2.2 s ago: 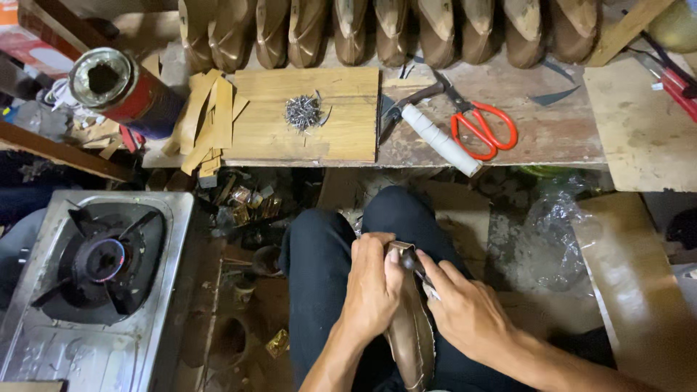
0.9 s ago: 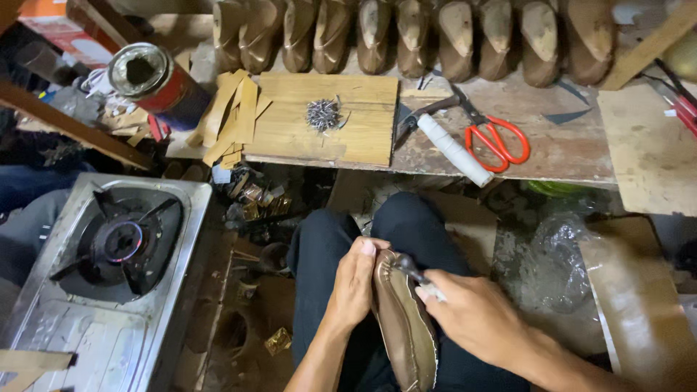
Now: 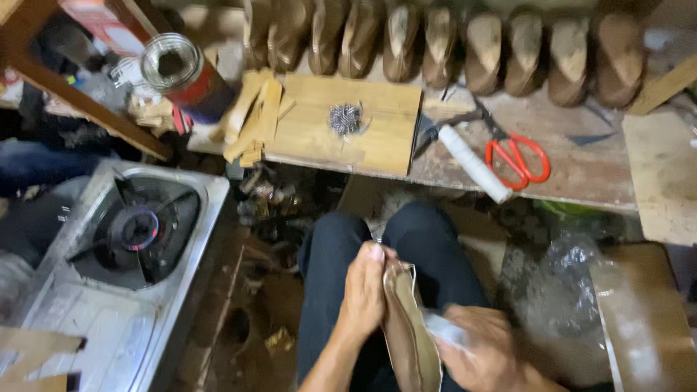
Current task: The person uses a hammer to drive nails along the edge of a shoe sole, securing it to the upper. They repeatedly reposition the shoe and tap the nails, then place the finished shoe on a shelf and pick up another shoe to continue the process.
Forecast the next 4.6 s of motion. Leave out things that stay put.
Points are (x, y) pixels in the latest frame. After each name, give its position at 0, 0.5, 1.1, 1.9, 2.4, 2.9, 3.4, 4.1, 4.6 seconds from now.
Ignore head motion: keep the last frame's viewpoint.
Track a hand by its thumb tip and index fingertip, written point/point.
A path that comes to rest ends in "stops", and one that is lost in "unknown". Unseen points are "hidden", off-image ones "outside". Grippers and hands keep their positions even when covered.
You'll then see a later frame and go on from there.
brown shoe on a last with nailed sole: (409, 330) (349, 246) (354, 258) (378, 270) (378, 275) (353, 267) (391, 244) (382, 242) (390, 242)
lasting pliers with white-wrapped handles: (444, 329) (389, 277) (386, 269) (382, 285) (379, 297) outside (412, 352) stops
hammer with white-wrapped handle: (466, 156) (466, 156) (466, 156) (466, 156) (466, 156) (466, 156) (466, 156) (453, 134) (378, 274)
left hand: (375, 252)/(392, 260) (331, 243)/(331, 214) (349, 260)/(349, 235) (358, 271)/(353, 246) (356, 266)/(356, 252) (292, 261)/(310, 250) (360, 282)/(344, 234) (361, 279)/(336, 236) (360, 277)/(332, 239)
right hand: (441, 335)/(448, 335) (385, 284)/(385, 297) (405, 297)/(391, 247) (390, 309)/(384, 267) (389, 307)/(383, 269) outside/(426, 363) (437, 359)/(421, 322) (459, 149)/(458, 119) (377, 284)/(383, 266)

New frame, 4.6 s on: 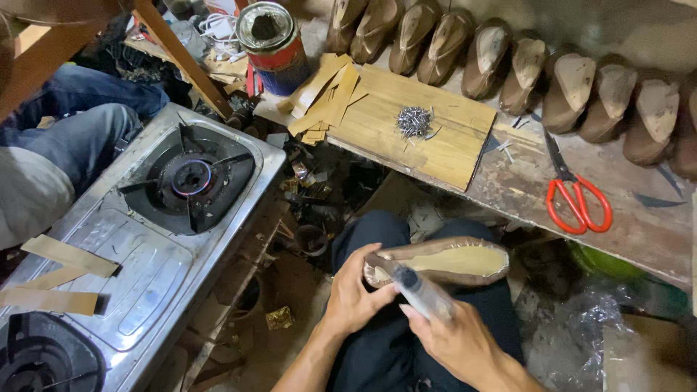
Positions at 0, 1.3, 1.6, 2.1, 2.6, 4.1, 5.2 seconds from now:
hammer with white-wrapped handle: (419, 292) (437, 288) (433, 292) (429, 280) (463, 301) (566, 345) (504, 290)
left hand: (400, 289)/(378, 245) (395, 287)/(371, 242) (398, 284)/(372, 239) (404, 277)/(382, 235) (400, 262)/(380, 226) (412, 283)/(405, 234) (441, 286)/(439, 229)
right hand: (418, 302)/(426, 285) (432, 319)/(433, 303) (428, 315)/(430, 291) (428, 307)/(431, 279) (421, 304)/(423, 269) (516, 328)/(513, 308) (498, 312)/(510, 291)

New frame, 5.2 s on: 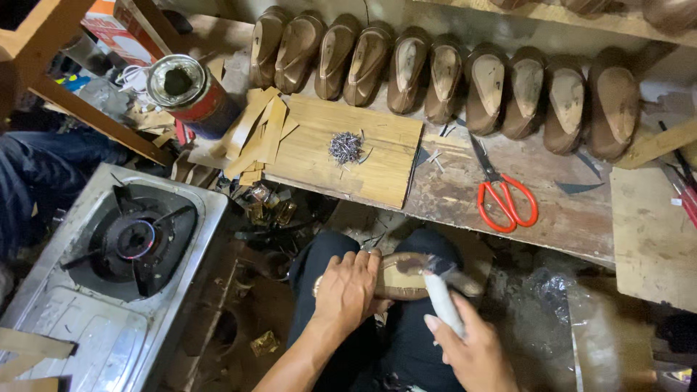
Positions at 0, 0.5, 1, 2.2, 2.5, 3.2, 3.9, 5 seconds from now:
brown shoe on a last with nailed sole: (394, 278) (396, 273) (397, 272) (380, 271) (380, 271) (380, 272) (376, 276) (383, 272)
hammer with white-wrapped handle: (441, 297) (518, 318) (461, 289) (442, 297) (446, 307) (449, 246) (435, 240) (465, 333)
tan cardboard strip: hidden hidden hidden (269, 116) (328, 181) (379, 269) stops
left hand: (385, 305)/(375, 251) (386, 300)/(374, 243) (385, 303)/(376, 245) (262, 130)/(256, 134) (294, 188)/(296, 194) (324, 272)/(326, 254) (333, 278)/(330, 260) (336, 270)/(330, 259)
right hand: (436, 321)/(447, 298) (478, 320)/(484, 292) (446, 305)/(454, 294) (416, 288)/(433, 258) (425, 312)/(438, 294) (430, 263)/(436, 242) (422, 265)/(429, 258) (441, 334)/(440, 307)

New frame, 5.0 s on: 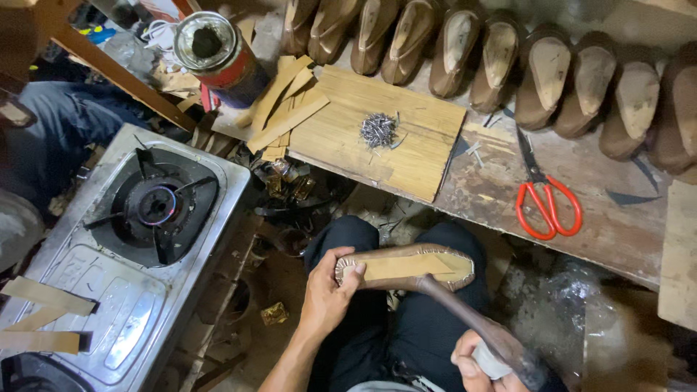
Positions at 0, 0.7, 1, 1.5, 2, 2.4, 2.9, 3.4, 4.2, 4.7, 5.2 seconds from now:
hammer with white-wrapped handle: (493, 351) (528, 321) (503, 319) (448, 331) (451, 257) (474, 169) stops
right hand: (466, 347)/(467, 319) (502, 322)/(517, 300) (476, 325)/(491, 300) (418, 335)/(424, 306) (439, 272)/(455, 254) (476, 191)/(487, 165) stops

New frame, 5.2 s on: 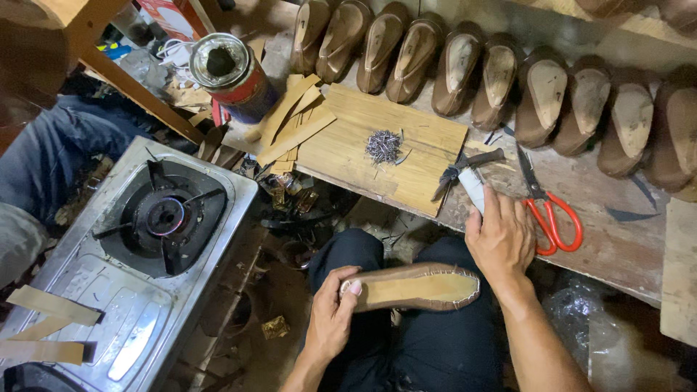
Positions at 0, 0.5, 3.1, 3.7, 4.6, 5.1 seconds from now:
brown shoe on a last with nailed sole: (409, 287) (452, 341) outside outside stops
hammer with white-wrapped handle: (472, 189) (471, 189) (476, 178) (475, 194) (486, 202) (486, 202)
left hand: (356, 285)/(356, 273) (399, 361)/(401, 327) outside (380, 284)/(382, 269) (433, 390)/(409, 390) (444, 381)/(441, 326)
right hand: (474, 210)/(488, 184) (476, 211)/(490, 186) (480, 199)/(495, 170) (483, 222)/(500, 197) outside outside

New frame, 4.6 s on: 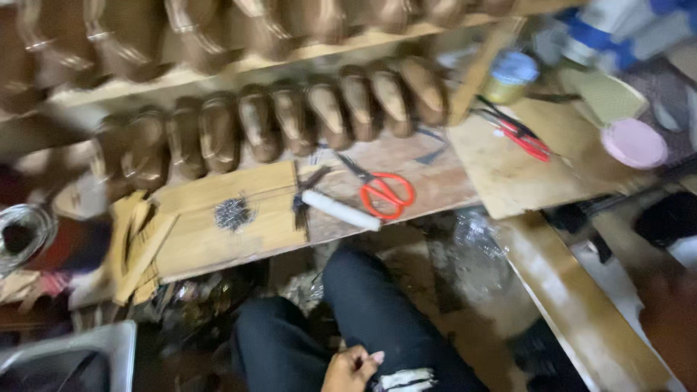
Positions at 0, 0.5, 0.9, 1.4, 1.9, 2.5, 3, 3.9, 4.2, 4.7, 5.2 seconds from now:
wooden shoe last: hidden (527, 281) (306, 318) (174, 352) outside outside outside (263, 311) (297, 323) stops
glossy brown shoe upper: outside outside outside outside outside outside outside outside outside outside (40, 386)
left hand: (384, 352)/(368, 367) (368, 336)/(349, 298) (215, 330)/(227, 308) (186, 368)/(196, 365) outside outside outside (275, 362)/(263, 339) outside outside outside
right hand: (607, 279)/(619, 260) (541, 244)/(540, 235) (380, 276)/(358, 275) (262, 356)/(249, 306) (317, 315)/(308, 296) (308, 325)/(295, 306) (313, 332)/(297, 314) (284, 326)/(270, 273) (310, 328)/(289, 301) (291, 301)/(278, 275) (297, 305)/(281, 280)

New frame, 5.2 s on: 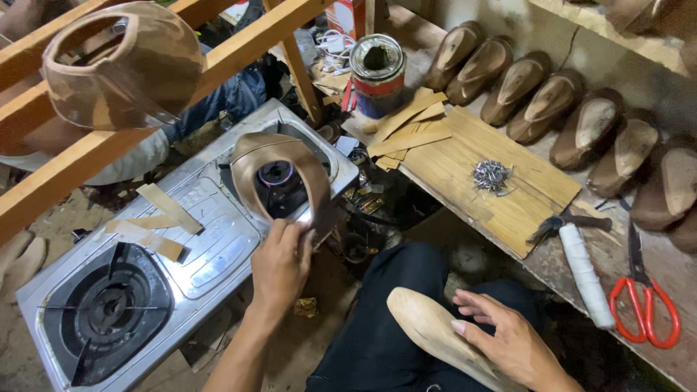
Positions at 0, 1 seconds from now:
wooden shoe last: (441, 335) (477, 341)
glossy brown shoe upper: (279, 174) (437, 309)
left hand: (311, 234)/(304, 228) (348, 263)/(373, 257)
right hand: (459, 326)/(459, 290) (493, 357)/(503, 320)

